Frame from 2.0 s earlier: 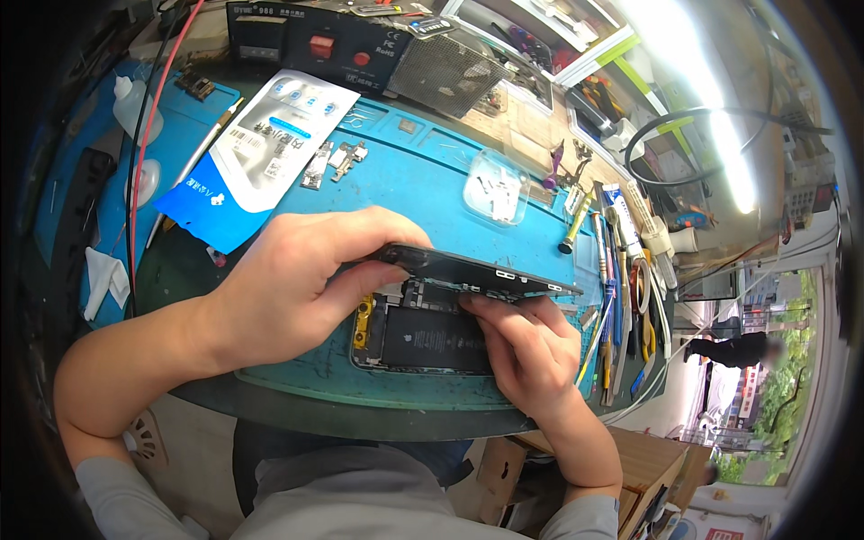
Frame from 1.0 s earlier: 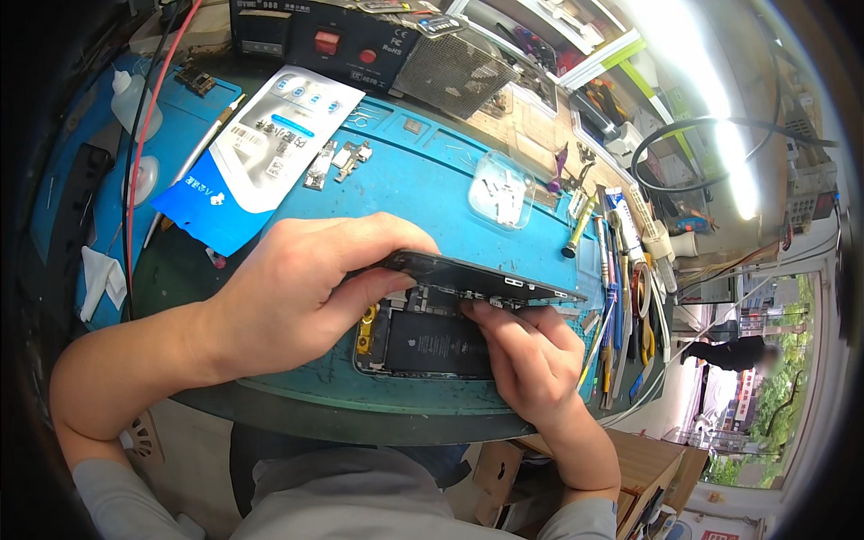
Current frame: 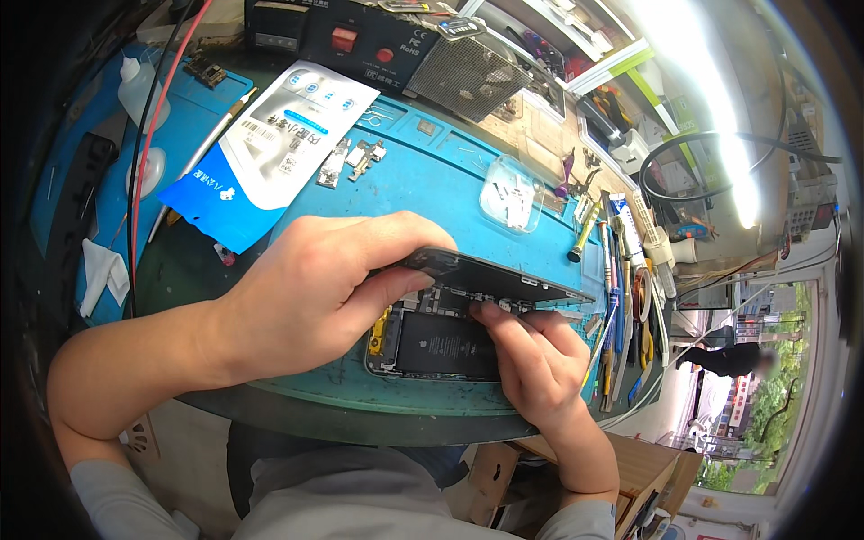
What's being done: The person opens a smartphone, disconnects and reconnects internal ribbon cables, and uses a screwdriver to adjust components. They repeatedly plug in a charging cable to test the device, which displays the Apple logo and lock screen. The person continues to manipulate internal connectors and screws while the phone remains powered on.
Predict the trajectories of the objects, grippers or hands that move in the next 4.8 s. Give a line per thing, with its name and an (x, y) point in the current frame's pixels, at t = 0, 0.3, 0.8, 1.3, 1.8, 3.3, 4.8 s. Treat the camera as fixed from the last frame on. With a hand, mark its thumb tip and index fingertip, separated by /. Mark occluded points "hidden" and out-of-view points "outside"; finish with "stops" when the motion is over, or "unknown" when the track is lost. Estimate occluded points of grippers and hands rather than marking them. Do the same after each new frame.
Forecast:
right hand: (500, 340)/(486, 303) (497, 339)/(481, 297) (504, 339)/(498, 295) (493, 333)/(490, 305) (484, 335)/(481, 309) (487, 334)/(477, 306) (469, 354)/(481, 311)

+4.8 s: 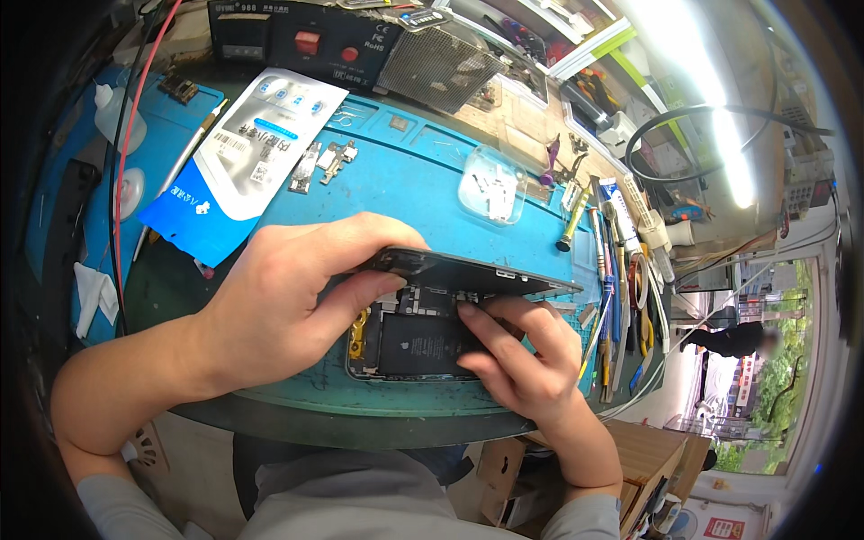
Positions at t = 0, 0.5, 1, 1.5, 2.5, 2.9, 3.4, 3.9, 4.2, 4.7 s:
right hand: (458, 353)/(467, 308) (453, 356)/(467, 306) (449, 360)/(466, 307) (451, 360)/(468, 310) (466, 355)/(477, 344) (463, 355)/(475, 345) (463, 353)/(475, 346) stops

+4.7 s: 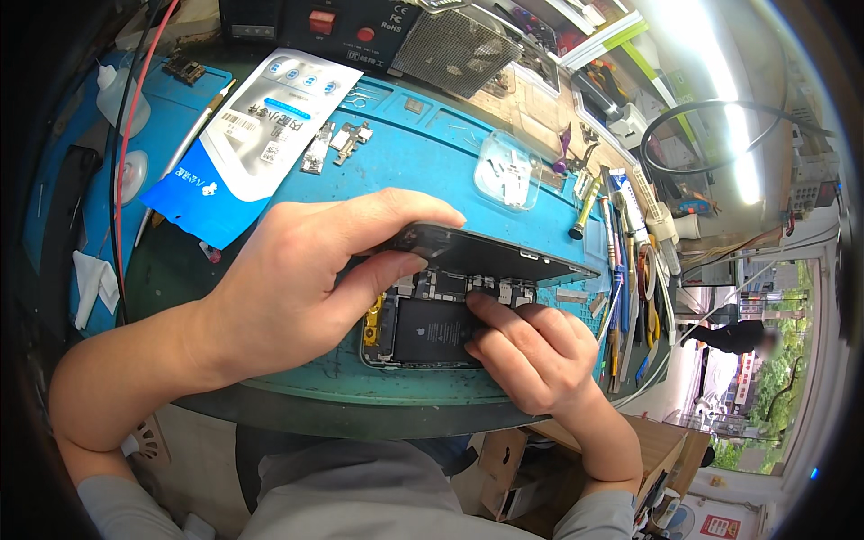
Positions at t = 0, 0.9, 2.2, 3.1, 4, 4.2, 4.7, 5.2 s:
black smartphone display panel: (489, 255) (485, 256) (469, 253) (462, 245) (465, 245) (464, 243) (463, 246) (466, 257)
left hand: (390, 265)/(444, 224) (376, 260)/(434, 218) (380, 351)/(421, 307) (399, 371)/(462, 276) (400, 365)/(478, 295) (397, 361)/(470, 292) (395, 365)/(423, 290) (394, 366)/(426, 292)
right hand: (480, 339)/(491, 339) (479, 344)/(492, 334) (534, 275)/(544, 246) (526, 269)/(533, 243) (524, 267)/(535, 244) (522, 267)/(534, 245) (523, 268)/(534, 245) (526, 276)/(538, 254)

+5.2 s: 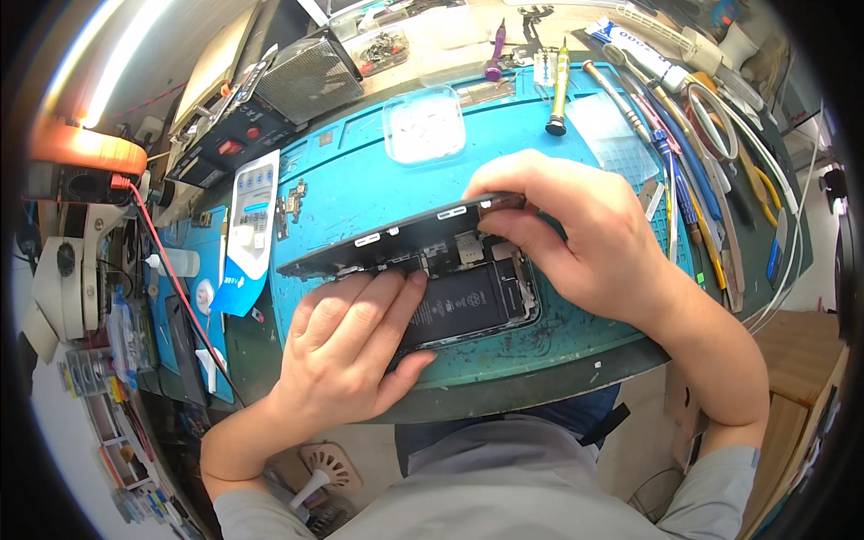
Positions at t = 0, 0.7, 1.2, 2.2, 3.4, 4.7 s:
right hand: (502, 217)/(484, 189) (500, 234)/(483, 208) (495, 228)/(485, 198) (498, 227)/(481, 202) (488, 223)/(477, 191) (484, 220)/(473, 182)

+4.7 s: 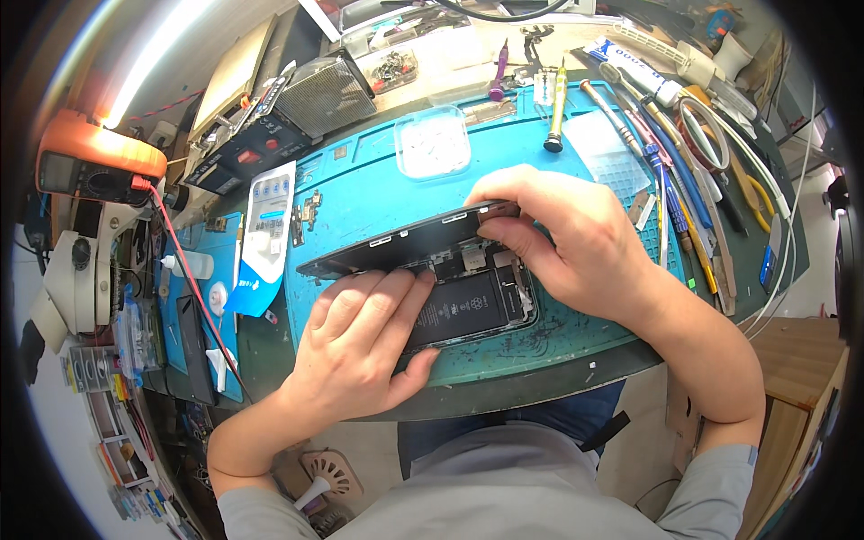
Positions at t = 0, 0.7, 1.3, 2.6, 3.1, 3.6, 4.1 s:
black smartphone display panel: (405, 243) (420, 226) stops
left hand: (422, 351)/(422, 277) (365, 271)/(367, 221) (369, 265)/(373, 224) (375, 261)/(385, 228) stops
right hand: (486, 229)/(475, 194) (495, 216)/(478, 165) (498, 332)/(485, 297) (486, 327)/(461, 265) (499, 316)/(468, 266) (502, 311)/(460, 260) (502, 310)/(455, 257)

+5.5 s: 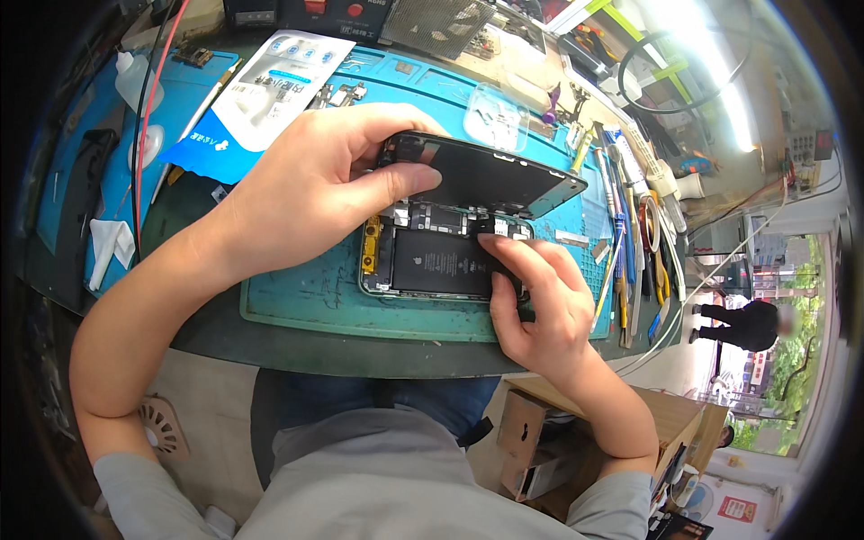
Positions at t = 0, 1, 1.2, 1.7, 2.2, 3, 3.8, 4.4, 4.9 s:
left hand: (420, 182)/(438, 154) (416, 178)/(442, 136) (403, 170)/(424, 127) (411, 167)/(434, 125) (416, 166)/(437, 126) (423, 171)/(445, 127) (402, 171)/(422, 128) (400, 185)/(425, 151) (400, 175)/(443, 143)
right hand: (504, 272)/(501, 236) (498, 267)/(493, 243) (498, 264)/(492, 241) (497, 263)/(490, 238) (496, 264)/(495, 239) (504, 283)/(498, 258) (500, 266)/(495, 238) (485, 269)/(476, 242) (607, 290)/(600, 263)

